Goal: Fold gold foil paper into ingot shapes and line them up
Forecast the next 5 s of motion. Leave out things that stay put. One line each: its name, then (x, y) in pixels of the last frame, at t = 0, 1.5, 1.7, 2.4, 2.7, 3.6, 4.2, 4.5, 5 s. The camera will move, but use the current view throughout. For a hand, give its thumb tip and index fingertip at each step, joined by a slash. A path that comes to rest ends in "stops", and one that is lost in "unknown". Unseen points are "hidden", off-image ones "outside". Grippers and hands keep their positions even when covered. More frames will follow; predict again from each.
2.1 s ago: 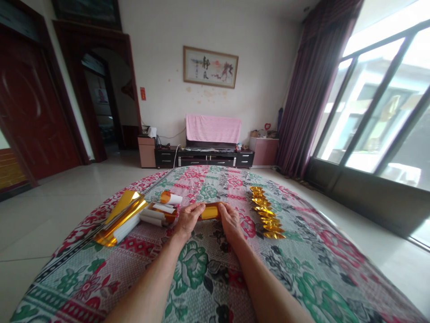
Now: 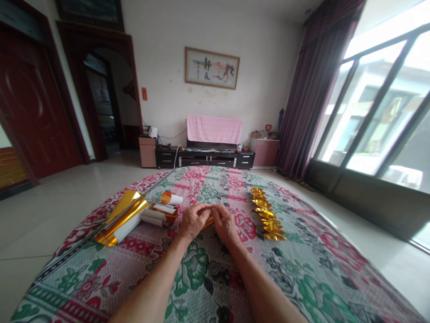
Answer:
gold foil paper sheet: (209, 219) (206, 214) (205, 214) (205, 214) (204, 213) stops
left hand: (210, 210)/(212, 207) (205, 205)/(204, 203) (203, 205)/(203, 203) stops
right hand: (214, 208)/(208, 210) (215, 208)/(211, 208) (215, 208)/(211, 209) (212, 210)/(208, 212) (213, 211)/(209, 214) (208, 215)/(206, 218) (206, 220)/(205, 220) (206, 221)/(204, 219) (209, 214)/(208, 216)

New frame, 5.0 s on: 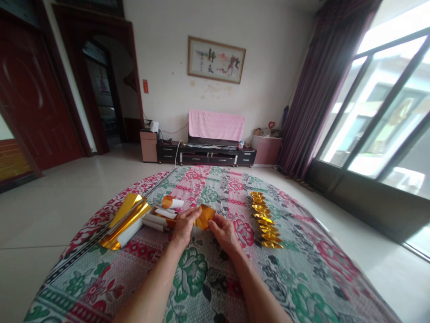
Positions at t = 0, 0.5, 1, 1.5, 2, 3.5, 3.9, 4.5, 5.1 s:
gold foil paper sheet: (205, 216) (206, 219) (206, 227) (211, 231) (215, 235) (220, 233) (219, 232) (221, 229) (221, 229)
left hand: (201, 211)/(202, 208) (202, 212)/(203, 208) (207, 217)/(208, 214) (216, 221)/(215, 221) (220, 225)/(219, 226) (213, 228)/(219, 230) (208, 228)/(215, 229) stops
right hand: (209, 220)/(208, 222) (216, 216)/(213, 221) (213, 219)/(210, 219) (220, 224)/(217, 220) (229, 230)/(222, 228) (231, 232)/(225, 232) (230, 233)/(225, 233) (233, 230)/(228, 228) (234, 229)/(229, 231)

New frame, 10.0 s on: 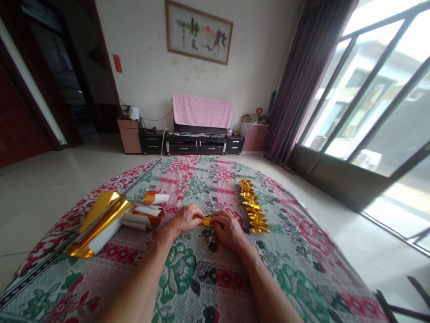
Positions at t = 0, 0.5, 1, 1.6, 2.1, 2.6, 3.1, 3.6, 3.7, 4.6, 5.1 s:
right hand: (217, 223)/(209, 224) (221, 221)/(211, 223) (219, 221)/(210, 223) (217, 221)/(210, 225) (210, 216)/(212, 222) (215, 214)/(212, 215) (223, 216)/(215, 216) (214, 219)/(210, 221) stops

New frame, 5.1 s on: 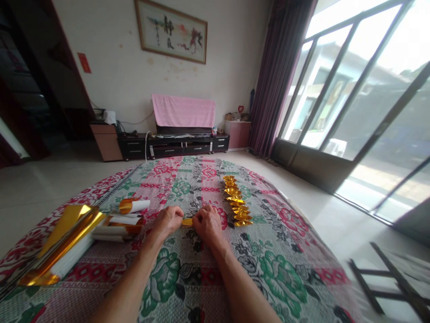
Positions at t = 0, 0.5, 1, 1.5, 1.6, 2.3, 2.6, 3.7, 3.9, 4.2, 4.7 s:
gold foil paper sheet: (187, 222) (187, 222) (193, 208) (192, 209) (192, 209) (192, 207) (192, 207) (194, 208) stops
left hand: (179, 218)/(183, 216) (179, 215)/(181, 215) (181, 210)/(187, 203) (184, 210)/(189, 198) (184, 213)/(191, 201) (183, 207)/(187, 201) (183, 206)/(187, 201) (184, 213)/(190, 211) (183, 215)/(189, 215) (182, 215)/(189, 215) (185, 217)/(188, 215)
right hand: (199, 216)/(197, 220) (197, 217)/(196, 220) (202, 207)/(199, 209) (201, 206)/(199, 210) (201, 206)/(199, 211) (201, 206)/(198, 200) (201, 211)/(197, 204) (204, 208)/(198, 205) (206, 211)/(201, 203) (205, 218)/(199, 218) (202, 214)/(198, 217)

